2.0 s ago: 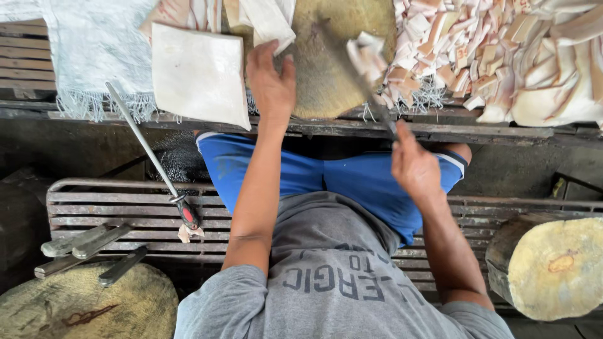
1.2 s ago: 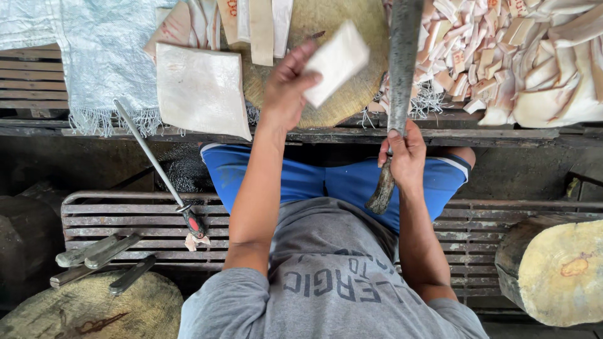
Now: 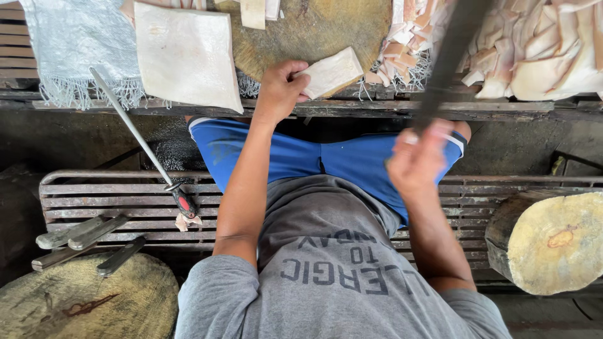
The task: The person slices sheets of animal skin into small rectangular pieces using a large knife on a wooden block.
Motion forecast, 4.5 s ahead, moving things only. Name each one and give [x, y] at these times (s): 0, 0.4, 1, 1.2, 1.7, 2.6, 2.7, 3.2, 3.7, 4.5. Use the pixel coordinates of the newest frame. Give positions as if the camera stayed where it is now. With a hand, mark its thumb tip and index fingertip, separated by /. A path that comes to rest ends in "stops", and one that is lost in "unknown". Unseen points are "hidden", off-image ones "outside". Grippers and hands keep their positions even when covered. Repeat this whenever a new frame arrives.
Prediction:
large knife: [445, 71] [441, 74] [456, 78] [370, 85] [497, 95] [342, 69] [359, 67] [387, 31] [445, 39] [384, 70]
wide white skin strip: [330, 73] [323, 75] [324, 70] [327, 72] [322, 71] [318, 63] [318, 63] hidden hidden hidden
narrow white skin strip: [272, 9] [272, 9] [272, 9] [272, 9] [272, 9] [272, 9] [272, 9] [272, 9] [299, 33] [343, 71]
left hand: [308, 77]/[307, 67] [305, 76]/[304, 66] [316, 72]/[313, 60] [319, 74]/[310, 62] [313, 73]/[304, 63] [298, 76]/[286, 66] [289, 67]/[278, 58] [287, 31]/[276, 6] outside [328, 95]/[327, 57]
right hand: [402, 138]/[423, 112] [429, 138]/[457, 111] [431, 145]/[463, 119] [389, 143]/[399, 118] [423, 147]/[454, 126] [374, 146]/[375, 117] [384, 150]/[390, 120] [418, 90]/[420, 63] [439, 78]/[458, 41] [395, 129]/[410, 95]

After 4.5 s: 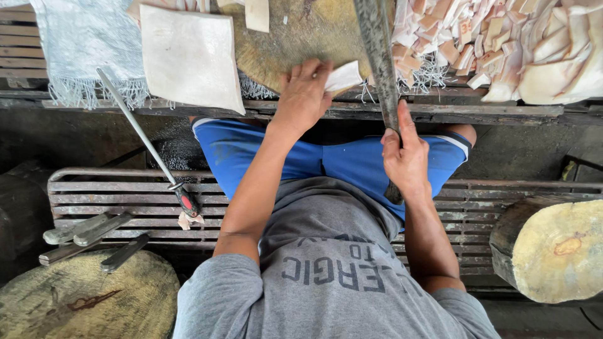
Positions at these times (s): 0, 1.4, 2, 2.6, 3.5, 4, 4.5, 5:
large knife: [383, 75] [473, 78] [444, 72] [352, 77] [423, 5] [438, 56] [449, 74] [390, 70]
narrow white skin strip: [341, 76] [321, 77] [317, 74] [314, 77] hidden hidden hidden hidden
cream skin strip: [257, 15] [257, 15] [257, 15] [257, 15] outside [319, 24] [331, 78] [326, 81]
left hand: [328, 99]/[327, 62] [314, 100]/[308, 74] [312, 92]/[308, 72] [310, 94]/[297, 78] [267, 25]/[252, 0] [314, 59]/[321, 33] [312, 101]/[316, 78] [310, 100]/[307, 77]
right hand: [395, 134]/[409, 100] [416, 142]/[446, 122] [398, 142]/[423, 122] [378, 154]/[380, 126] [440, 64]/[449, 33] [429, 108]/[451, 71] [431, 137]/[461, 109] [407, 140]/[418, 109]

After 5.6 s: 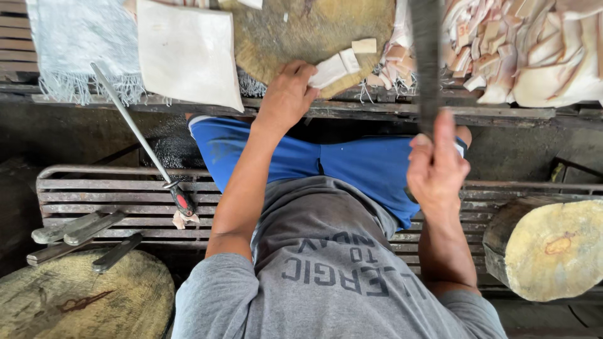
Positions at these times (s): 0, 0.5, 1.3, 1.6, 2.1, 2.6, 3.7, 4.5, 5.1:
large knife: [429, 71] [404, 70] [347, 73] [369, 67] [415, 17] [432, 56] [493, 76] [354, 64] [362, 57]
narrow white skin strip: [251, 4] [251, 4] [251, 4] [251, 4] outside [314, 4] [332, 73] [332, 74] [327, 68]
left hand: [315, 92]/[313, 73] [316, 88]/[313, 70] [311, 88]/[300, 72] [299, 70]/[292, 57] [275, 3]/outside [300, 42]/[296, 10] [315, 95]/[311, 67] [320, 92]/[317, 80] [323, 94]/[316, 84]
right hand: [423, 144]/[444, 115] [409, 146]/[430, 118] [379, 146]/[387, 122] [387, 150]/[398, 120] [430, 81]/[439, 51] [427, 108]/[446, 74] [429, 144]/[461, 124] [387, 140]/[393, 109] [393, 147]/[401, 116]

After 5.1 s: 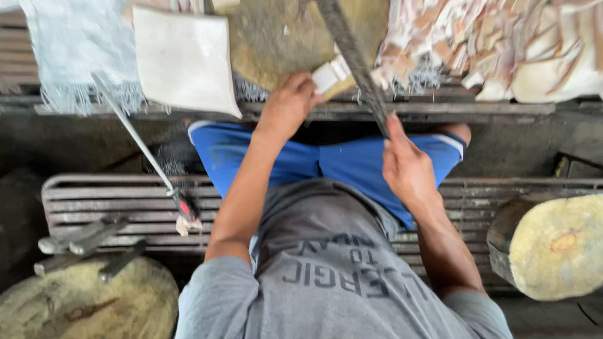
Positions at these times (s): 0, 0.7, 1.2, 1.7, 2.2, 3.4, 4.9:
large knife: [358, 66] [368, 79] [423, 21] [411, 59] [397, 74] [429, 74] [371, 68]
long skin strip with red stamp: [225, 5] [225, 5] outside [306, 16] [317, 78] [315, 78] [305, 81]
left hand: [322, 103]/[315, 93] [290, 65]/[282, 62] outside [292, 65]/[303, 38] [274, 102]/[295, 90] [284, 94]/[295, 81] [282, 99]/[291, 87]
right hand: [392, 153]/[398, 123] [391, 159]/[398, 131] [432, 84]/[446, 55] [413, 115]/[428, 84] [410, 142]/[427, 109] [417, 145]/[441, 121] [394, 140]/[405, 110]

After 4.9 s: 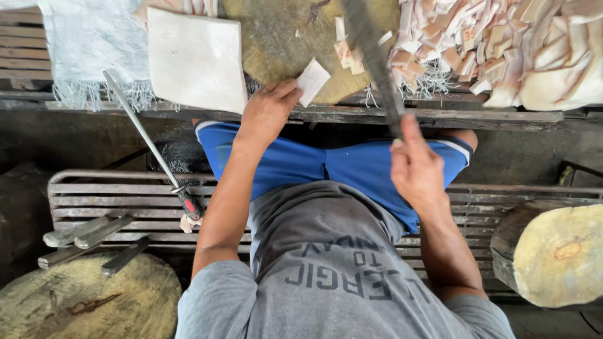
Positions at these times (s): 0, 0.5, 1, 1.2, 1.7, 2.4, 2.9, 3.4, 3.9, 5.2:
large knife: [379, 71] [357, 65] [336, 68] [410, 75] [358, 71] outside [364, 62] [323, 68] [300, 69] [354, 60]
large white skin sheet: [196, 60] [196, 60] [196, 60] [196, 60] [196, 60] [196, 60] [196, 60] [186, 57] [174, 53] [330, 39]
left hand: [287, 100]/[297, 87] [290, 94]/[299, 85] [291, 92]/[300, 83] [292, 90]/[300, 81] [297, 93]/[300, 83] [345, 63]/[349, 40] [267, 64]/[262, 38] [238, 56]/[202, 31] [207, 51]/[201, 41] [323, 73]/[300, 50]
right hand: [400, 144]/[413, 114] [394, 149]/[398, 119] [379, 149]/[379, 121] [409, 151]/[429, 127] [387, 159]/[392, 127] [478, 43]/[493, 8] [369, 104]/[377, 73] [331, 117]/[336, 82] [318, 115]/[321, 82] [380, 140]/[388, 110]

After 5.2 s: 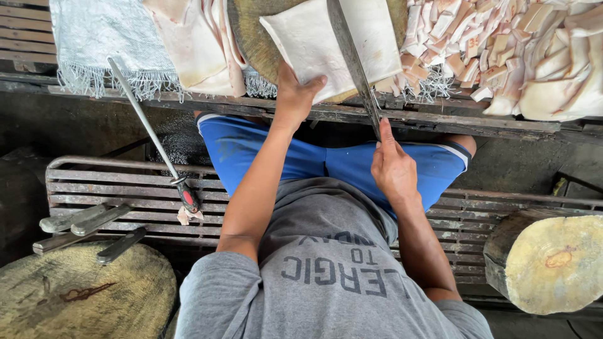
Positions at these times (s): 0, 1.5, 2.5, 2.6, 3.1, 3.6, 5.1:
large knife: [354, 64] [358, 67] [405, 90] [407, 91] [418, 92] [360, 59] [371, 60]
large white skin sheet: [332, 42] [300, 77] [251, 22] [256, 28] stops
rectangular white skin slab: hidden [365, 45] [365, 45] [365, 45] [360, 53] [333, 71] [318, 64]
left hand: [323, 75]/[301, 51] [309, 105]/[299, 83] [320, 45]/outside [356, 39]/outside [341, 46]/[330, 30] [316, 80]/[304, 67] [309, 73]/[294, 61]
right hand: [377, 145]/[386, 116] [383, 137]/[397, 105] [402, 140]/[419, 109] [403, 142]/[421, 111] [412, 144]/[431, 112] [381, 140]/[389, 107] [398, 140]/[411, 110]

